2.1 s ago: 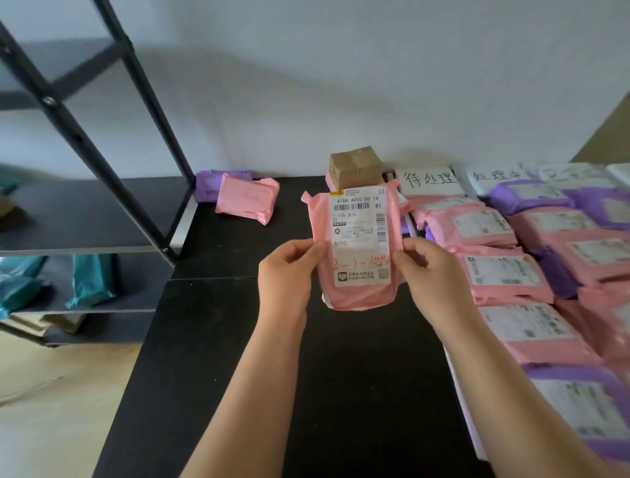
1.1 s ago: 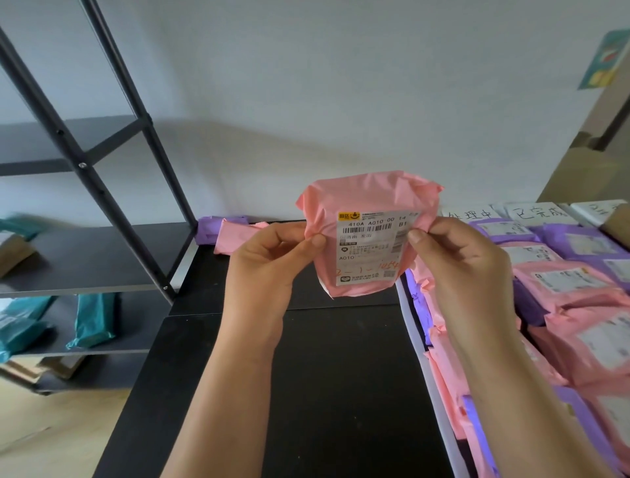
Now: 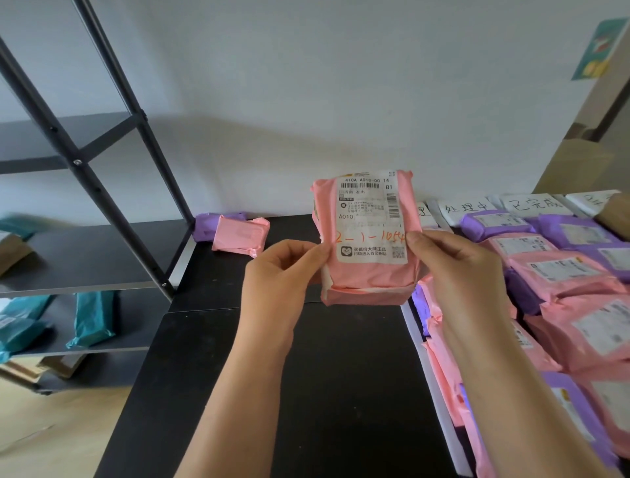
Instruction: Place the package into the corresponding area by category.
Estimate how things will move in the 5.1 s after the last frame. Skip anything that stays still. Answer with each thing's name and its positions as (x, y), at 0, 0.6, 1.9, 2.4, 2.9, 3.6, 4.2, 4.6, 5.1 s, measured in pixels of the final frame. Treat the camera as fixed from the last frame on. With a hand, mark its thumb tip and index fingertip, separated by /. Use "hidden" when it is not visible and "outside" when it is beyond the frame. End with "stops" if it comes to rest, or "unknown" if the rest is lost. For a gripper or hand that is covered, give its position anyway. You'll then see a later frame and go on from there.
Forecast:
pink mailer package marked 2-1-1054: (366, 237) (355, 265) (340, 245) (362, 321) (464, 358) outside outside outside outside
left hand: (326, 246)/(327, 253) (302, 252)/(313, 257) (272, 246)/(272, 244) (294, 301)/(299, 298) (397, 328)/(387, 299) outside outside outside outside
right hand: (409, 233)/(405, 232) (398, 238)/(389, 236) (370, 252)/(382, 227) (364, 306)/(376, 282) (540, 387)/(540, 387) outside outside outside outside

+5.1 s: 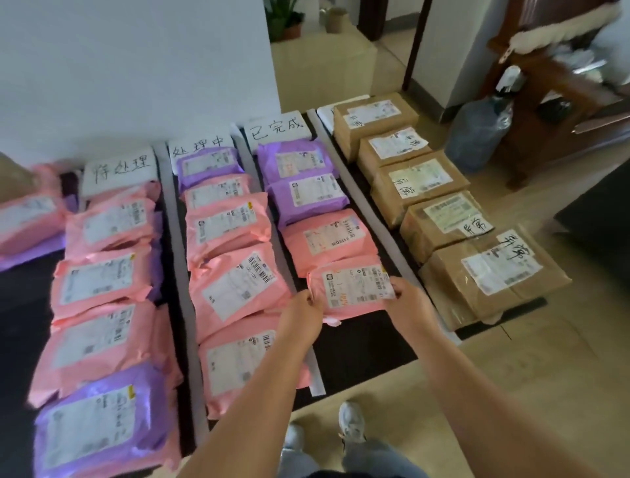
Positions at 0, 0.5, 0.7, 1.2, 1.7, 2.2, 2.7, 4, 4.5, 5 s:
pink mailer package marked 2-1-1054: (352, 288) (346, 283) stops
pink mailer package marked 3-2-410: (28, 219) (28, 219) (28, 219) (28, 219) (28, 219) (28, 219) (28, 219) (21, 225) outside outside
left hand: (320, 291)/(321, 308) (300, 290)/(290, 276) (268, 295)/(254, 274) (29, 427)/(6, 392) outside outside outside outside outside outside
right hand: (381, 290)/(375, 290) (371, 275)/(372, 258) (339, 267)/(340, 244) (128, 369)/(138, 340) outside outside outside (20, 235)/(14, 240) outside outside

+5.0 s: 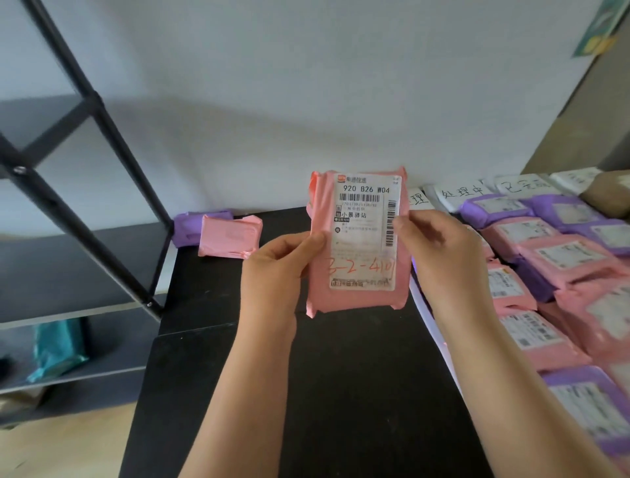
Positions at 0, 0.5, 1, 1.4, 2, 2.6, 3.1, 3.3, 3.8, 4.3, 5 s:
pink mailer package marked 3-2-410: (358, 241) (334, 256) (276, 249) (300, 240) (298, 225) (293, 278) (290, 270) (283, 242) (375, 276) outside outside
left hand: (322, 238)/(326, 240) (280, 227)/(285, 242) (225, 225)/(235, 238) (247, 230)/(250, 218) (260, 236)/(262, 245) (245, 237)/(254, 265) (250, 238)/(259, 261) (257, 241)/(262, 243) (333, 264)/(334, 257) (583, 336)/(600, 340) outside
right hand: (399, 216)/(393, 218) (392, 215)/(384, 227) (345, 252)/(337, 258) (366, 243)/(360, 256) (357, 231)/(350, 241) (340, 228)/(358, 269) (341, 256)/(344, 267) (344, 277)/(343, 265) (419, 305)/(435, 280) outside outside

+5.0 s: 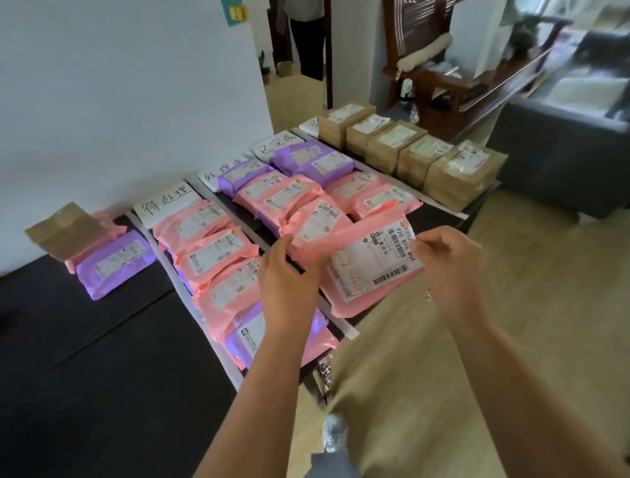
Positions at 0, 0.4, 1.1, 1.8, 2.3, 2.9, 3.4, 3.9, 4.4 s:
pink mailer package marked 3-2-410: (366, 260) (400, 218) (422, 220) (423, 215) (425, 225) hidden hidden hidden hidden
left hand: (321, 250)/(294, 233) (367, 222)/(357, 223) (405, 234)/(406, 237) (385, 230)/(366, 226) (273, 308)/(245, 293) (87, 398)/(46, 390) (20, 324)/outside (7, 256)/outside (34, 243)/(39, 247)
right hand: (412, 244)/(412, 244) (443, 212)/(438, 211) (442, 226)/(437, 224) (420, 214)/(417, 196) (317, 267)/(312, 251) (146, 339)/(146, 315) (65, 282)/(73, 264) (60, 236)/(69, 221) (74, 219)/(89, 216)

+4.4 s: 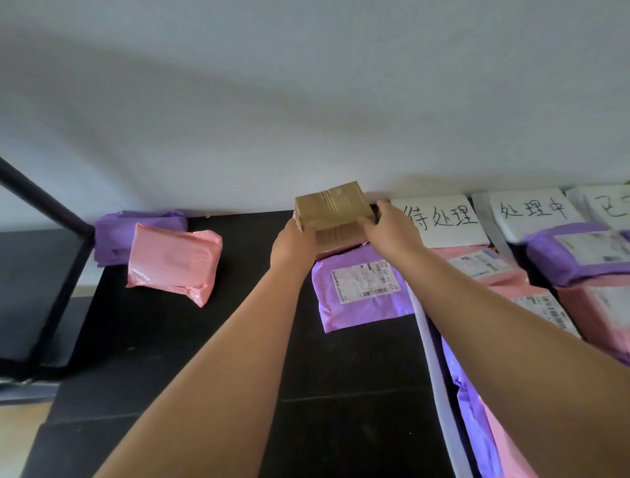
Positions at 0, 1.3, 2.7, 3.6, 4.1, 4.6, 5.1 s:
small brown cardboard box: (334, 216) outside hidden hidden hidden hidden hidden
left hand: (305, 227)/(299, 225) outside unknown
right hand: (361, 218)/(372, 216) outside unknown

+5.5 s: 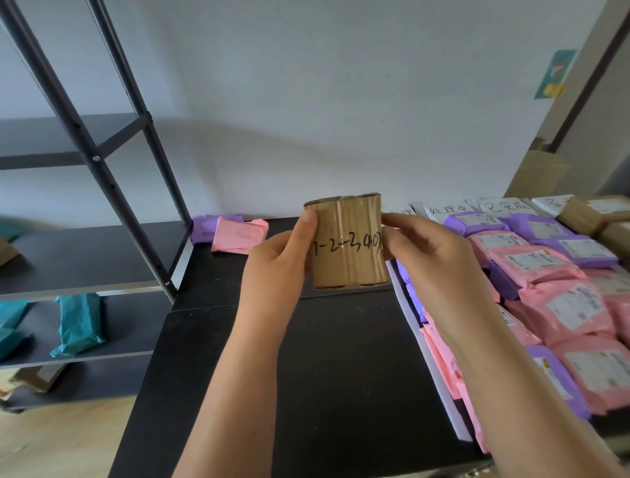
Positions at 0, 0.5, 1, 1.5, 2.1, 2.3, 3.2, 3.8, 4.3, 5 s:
small brown cardboard box: (345, 241) (399, 280) (615, 311) outside outside outside (605, 271) (608, 269) (608, 269) hidden
left hand: (311, 211)/(309, 258) (389, 246)/(379, 288) outside outside outside outside (629, 274)/(613, 261) (603, 281)/(576, 262) (501, 371)/(475, 344) (326, 367)/(309, 343)
right hand: (384, 227)/(372, 216) (426, 294)/(434, 246) outside outside outside outside outside outside/(625, 255) (559, 346)/(541, 333) (370, 331)/(363, 314)

